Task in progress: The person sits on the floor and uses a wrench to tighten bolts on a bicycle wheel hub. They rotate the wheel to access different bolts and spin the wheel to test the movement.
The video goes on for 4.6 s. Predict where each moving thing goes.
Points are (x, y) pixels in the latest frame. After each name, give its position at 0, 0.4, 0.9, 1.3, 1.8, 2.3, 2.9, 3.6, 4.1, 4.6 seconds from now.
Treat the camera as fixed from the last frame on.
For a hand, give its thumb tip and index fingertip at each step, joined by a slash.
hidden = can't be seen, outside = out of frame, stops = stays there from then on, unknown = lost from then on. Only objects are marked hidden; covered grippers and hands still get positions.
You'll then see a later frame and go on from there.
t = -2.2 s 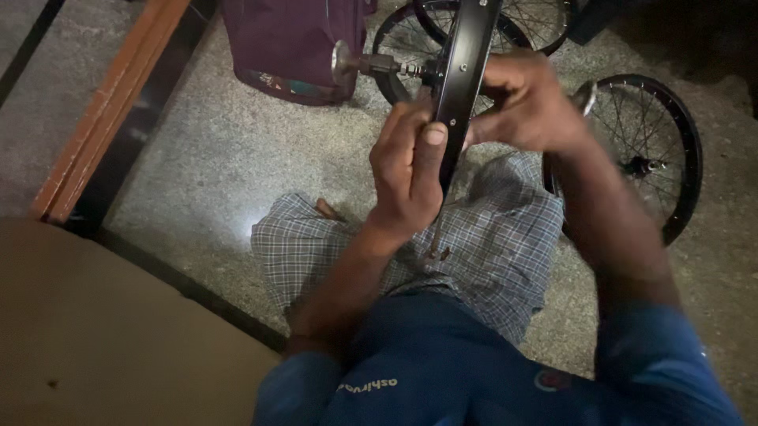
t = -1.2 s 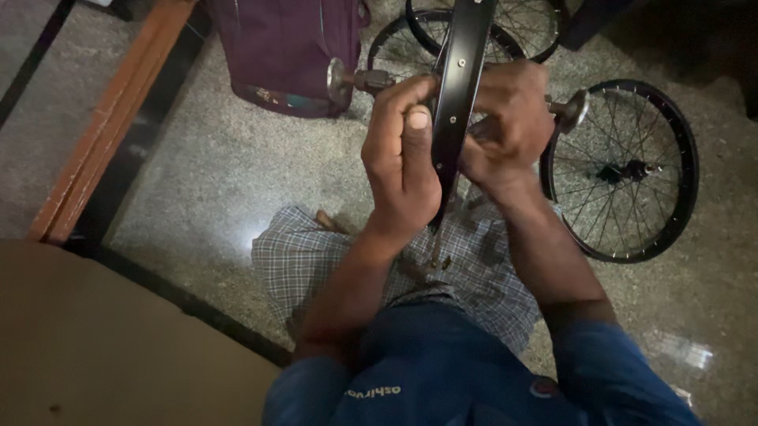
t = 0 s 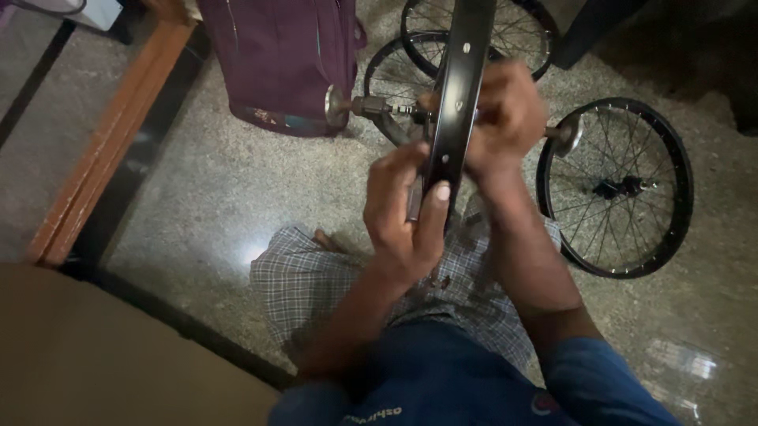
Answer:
small round metal spoke wrench: (477, 115) (479, 168) hidden hidden hidden (486, 173) (482, 172) (477, 170) (490, 122) (465, 149)
left hand: (440, 178)/(424, 143) (442, 176)/(433, 140) (419, 163)/(426, 135) (449, 157)/(437, 128) (412, 164)/(424, 130) (440, 186)/(438, 141) (412, 179)/(422, 140) (424, 184)/(420, 148) (441, 182)/(440, 152) (431, 161)/(424, 115)
right hand: (421, 112)/(466, 106) (473, 154)/(469, 148) (464, 175)/(451, 157) (441, 165)/(459, 162) (430, 165)/(448, 145) (449, 202)/(437, 166) (448, 186)/(463, 158) (457, 168)/(466, 158) (484, 134)/(490, 127) (455, 151)/(438, 140)

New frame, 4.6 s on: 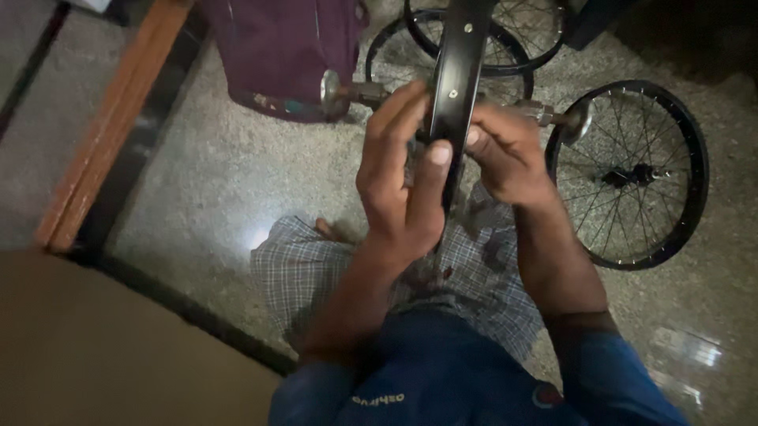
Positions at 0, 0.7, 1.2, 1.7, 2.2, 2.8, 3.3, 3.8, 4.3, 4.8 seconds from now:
black spoked bicycle wheel: (454, 97) (458, 90) (468, 96) (466, 89) (465, 93) (462, 96) (468, 102) (459, 117) (440, 121) (452, 123)
small round metal spoke wrench: (473, 135) hidden hidden (472, 169) (487, 115) (481, 135) (476, 151) (515, 175) hidden hidden
left hand: (438, 147)/(432, 98) (420, 158)/(432, 123) (456, 167)/(439, 129) (448, 171)/(444, 138) (452, 145)/(441, 108) (438, 154)/(438, 117) (462, 136)/(449, 81) (392, 176)/(418, 176) (385, 199)/(387, 201) (376, 149)/(378, 144)
right hand: (462, 138)/(444, 125) (475, 171)/(476, 148) (471, 193)/(453, 165) (456, 171)/(463, 156) (477, 112)/(474, 103) (447, 132)/(457, 98) (460, 160)/(469, 154) (526, 164)/(522, 161) (457, 180)/(478, 158) (458, 160)/(478, 144)

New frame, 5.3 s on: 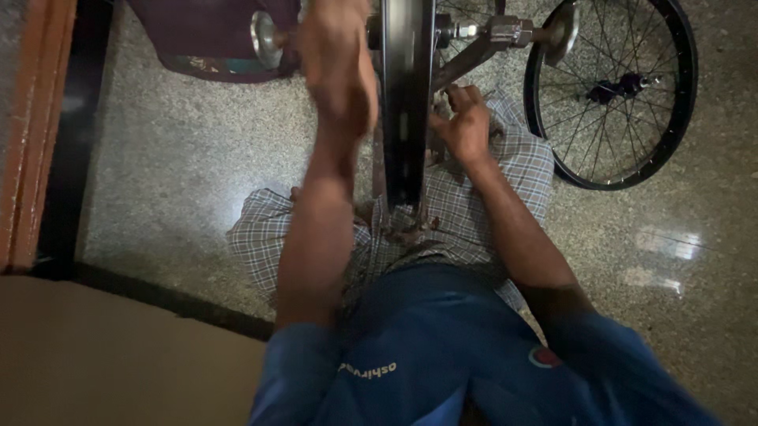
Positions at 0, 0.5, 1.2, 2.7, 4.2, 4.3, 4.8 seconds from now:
black spoked bicycle wheel: (407, 69) (411, 70) (410, 72) (409, 77) (390, 46) (391, 44) (423, 16)
small round metal spoke wrench: hidden hidden hidden hidden (413, 118) (419, 104) hidden
left hand: (358, 30)/outside (364, 153)/(370, 154) (401, 180)/(394, 153) (406, 204)/(396, 206) (358, 132)/(354, 81) (354, 104)/(349, 49) (369, 46)/(369, 2)
right hand: (430, 112)/(448, 90) (432, 105)/(449, 84) (428, 111)/(447, 83) (430, 118)/(447, 86) (410, 120)/(401, 106) (406, 111)/(390, 91) (410, 92)/(414, 47)

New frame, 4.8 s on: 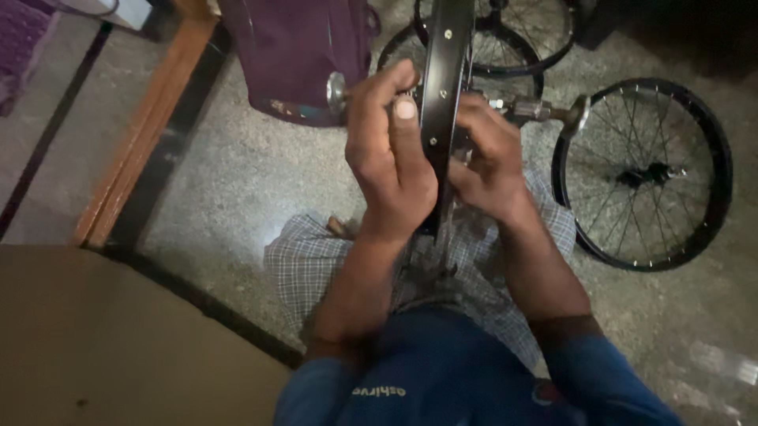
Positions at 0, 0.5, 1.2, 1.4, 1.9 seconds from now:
black spoked bicycle wheel: (443, 95) (446, 115) (419, 142) stops
left hand: (400, 112)/(405, 83) (408, 202)/(423, 175) (423, 224)/(432, 202) (411, 228)/(434, 202) (445, 190)/(443, 178)
right hand: (433, 148)/(439, 115) (446, 215)/(436, 200) (437, 243)/(437, 230) (434, 250)/(436, 237) (441, 240)/(441, 220)

